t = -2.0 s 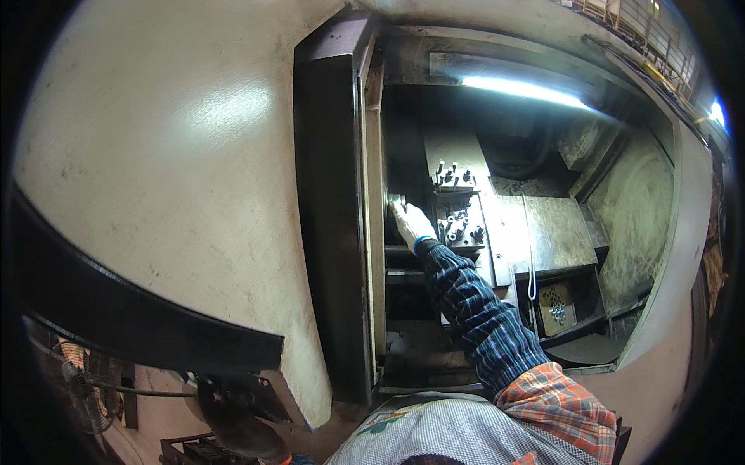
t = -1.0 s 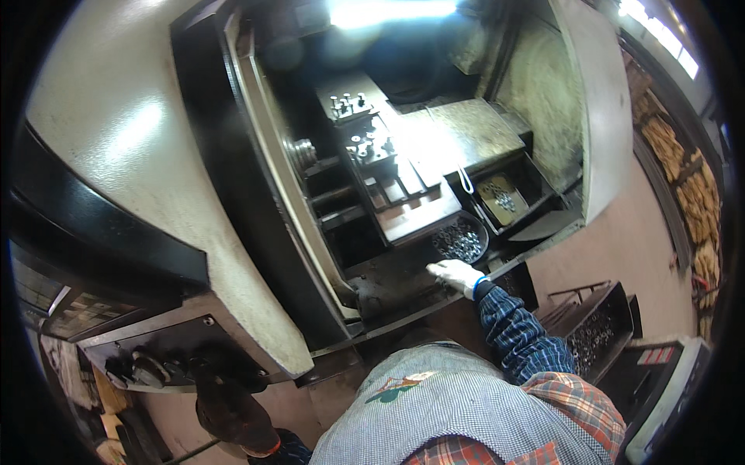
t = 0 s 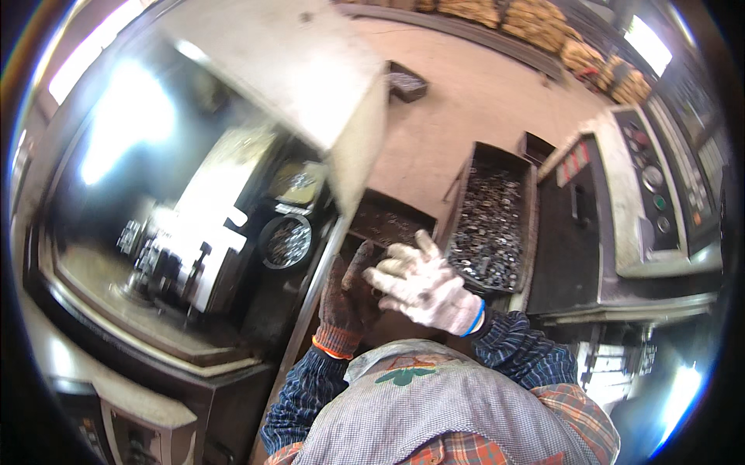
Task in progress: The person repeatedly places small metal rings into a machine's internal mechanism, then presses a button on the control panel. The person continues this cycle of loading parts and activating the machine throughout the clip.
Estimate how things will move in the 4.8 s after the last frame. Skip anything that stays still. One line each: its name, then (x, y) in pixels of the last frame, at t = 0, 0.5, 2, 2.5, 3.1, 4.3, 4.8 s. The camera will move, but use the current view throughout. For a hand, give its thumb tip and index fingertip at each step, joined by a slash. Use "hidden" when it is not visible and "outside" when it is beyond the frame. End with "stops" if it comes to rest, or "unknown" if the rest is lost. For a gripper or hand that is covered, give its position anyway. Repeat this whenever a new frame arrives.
left hand: (355, 269)/(376, 246) (538, 250)/(540, 247) (641, 216)/(648, 186) (639, 209)/(643, 184) (637, 207)/(641, 182) (637, 224)/(648, 205) (634, 245)/(648, 220)
right hand: (386, 304)/(373, 276) (535, 301)/(543, 276) (631, 349)/(627, 344) (627, 348)/(624, 342) (635, 339)/(629, 338) (633, 337)/(628, 337) (647, 319)/(645, 319)

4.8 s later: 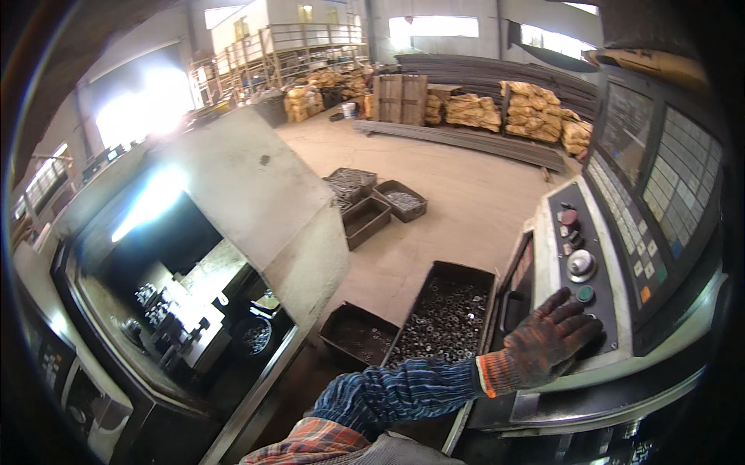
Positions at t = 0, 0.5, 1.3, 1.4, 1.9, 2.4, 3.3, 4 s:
small metal ring: hidden hidden (174, 336) (168, 344) (154, 332) (146, 325) (148, 328) hidden
left hand: (575, 358)/(598, 320) (397, 340)/(399, 305) unknown
right hand: (639, 419)/(638, 418) (602, 420)/(607, 404) (175, 324)/(171, 337) (164, 337)/(167, 346) (160, 347)/(172, 339) (145, 323)/(147, 315) (147, 320)/(152, 323) (139, 335)/(150, 329)

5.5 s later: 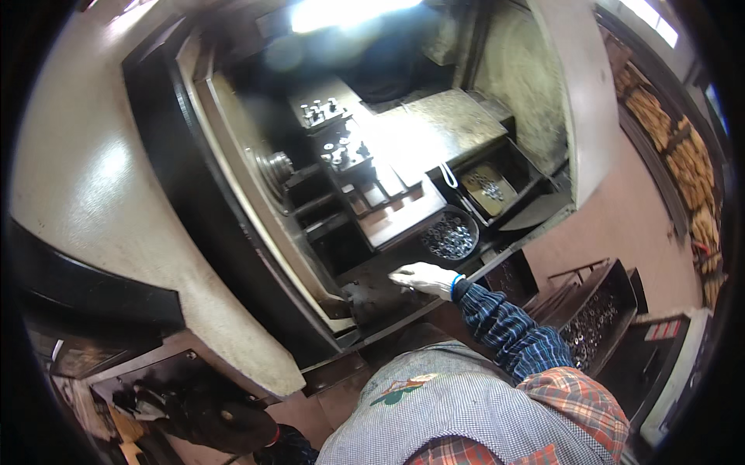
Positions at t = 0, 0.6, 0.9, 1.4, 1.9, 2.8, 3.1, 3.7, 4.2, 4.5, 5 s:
left hand: (213, 400)/(178, 381) (396, 373)/(373, 355) (528, 333)/(531, 291) (558, 365)/(566, 337) (564, 350)/(575, 326) (562, 335)/(561, 325) (591, 308)/(593, 317) (607, 313)/(605, 315) (673, 378)/(680, 371) (667, 385)/(677, 380) (665, 384)/(679, 382)
right hand: (393, 280)/(392, 278) (535, 303)/(536, 301) (560, 371)/(570, 373) (545, 365)/(553, 359) (546, 365)/(544, 363) (577, 381)/(579, 374) (602, 440)/(599, 426) outside outside stops

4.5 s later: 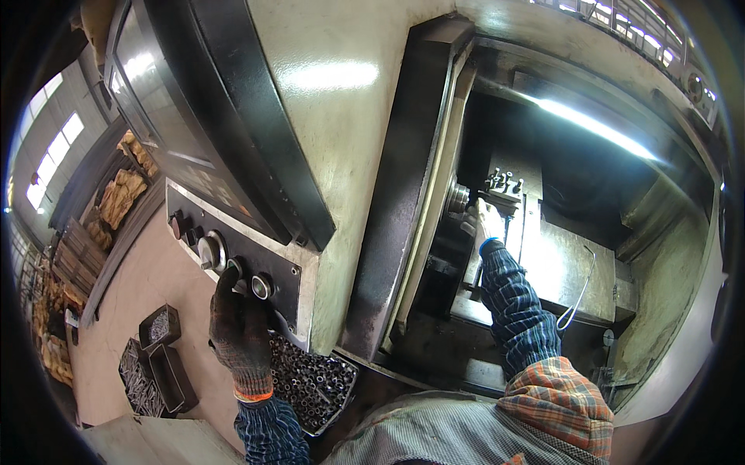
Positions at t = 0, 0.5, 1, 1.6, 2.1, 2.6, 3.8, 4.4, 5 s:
handful of small metal rings: hidden hidden hidden hidden hidden hidden hidden (254, 407) outside
left hand: (248, 299)/(232, 269) (250, 303)/(229, 268) (244, 306)/(226, 276) (231, 306)/(229, 277) (236, 305)/(228, 277) (240, 308)/(228, 277) (286, 314)/(256, 274) (221, 390)/(220, 379) outside
right hand: (481, 199)/(476, 202) (482, 195)/(472, 197) (479, 196)/(470, 200) (471, 195)/(467, 203) (471, 198)/(466, 200) (469, 202)/(469, 200) (478, 193)/(476, 199) (495, 204)/(491, 203) (301, 398)/(289, 374)

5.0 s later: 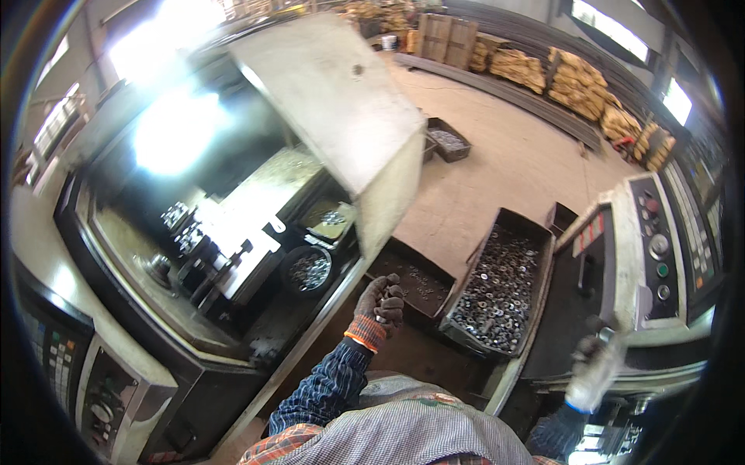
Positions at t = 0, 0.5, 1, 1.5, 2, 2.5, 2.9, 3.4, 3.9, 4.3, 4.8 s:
small metal ring: (605, 334) (300, 275) (220, 296) hidden hidden hidden (182, 267) (172, 263) hidden hidden hidden
left hand: (383, 275)/(391, 276) (203, 329)/(216, 325) (144, 411)/(142, 400) (145, 446)/(135, 442) (143, 444)/(132, 435) (150, 457)/(137, 443) (151, 449)/(139, 449) (140, 430)/(129, 434) (144, 432)/(139, 434) (148, 417)/(132, 422) (152, 426)/(142, 428)
right hand: (608, 333)/(610, 319) (311, 260)/(289, 268) (218, 293)/(219, 288) (169, 257)/(173, 238) (174, 259)/(177, 256) (166, 253)/(171, 252) (182, 250)/(183, 257) (169, 258)/(171, 261) (161, 266)/(174, 262) (162, 267)/(175, 259) (164, 240)/(177, 236)

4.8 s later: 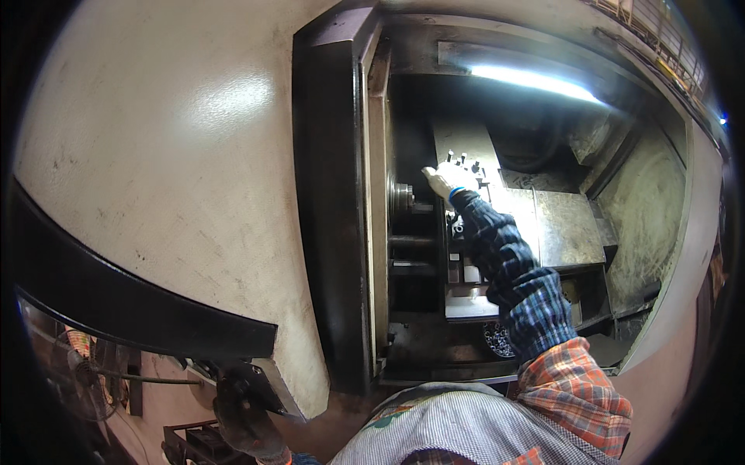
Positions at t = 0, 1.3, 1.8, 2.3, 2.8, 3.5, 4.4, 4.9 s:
left hand: (243, 404)/(222, 381) (250, 400)/(231, 379) (250, 400)/(232, 377) (249, 398)/(231, 375) (235, 387)/(225, 366) (483, 388)/(500, 398) unknown
right hand: (425, 171)/(438, 176) (415, 217)/(432, 209) (417, 174)/(432, 174) (403, 316)/(414, 311) (451, 349)/(456, 349) (514, 428)/(538, 408) unknown

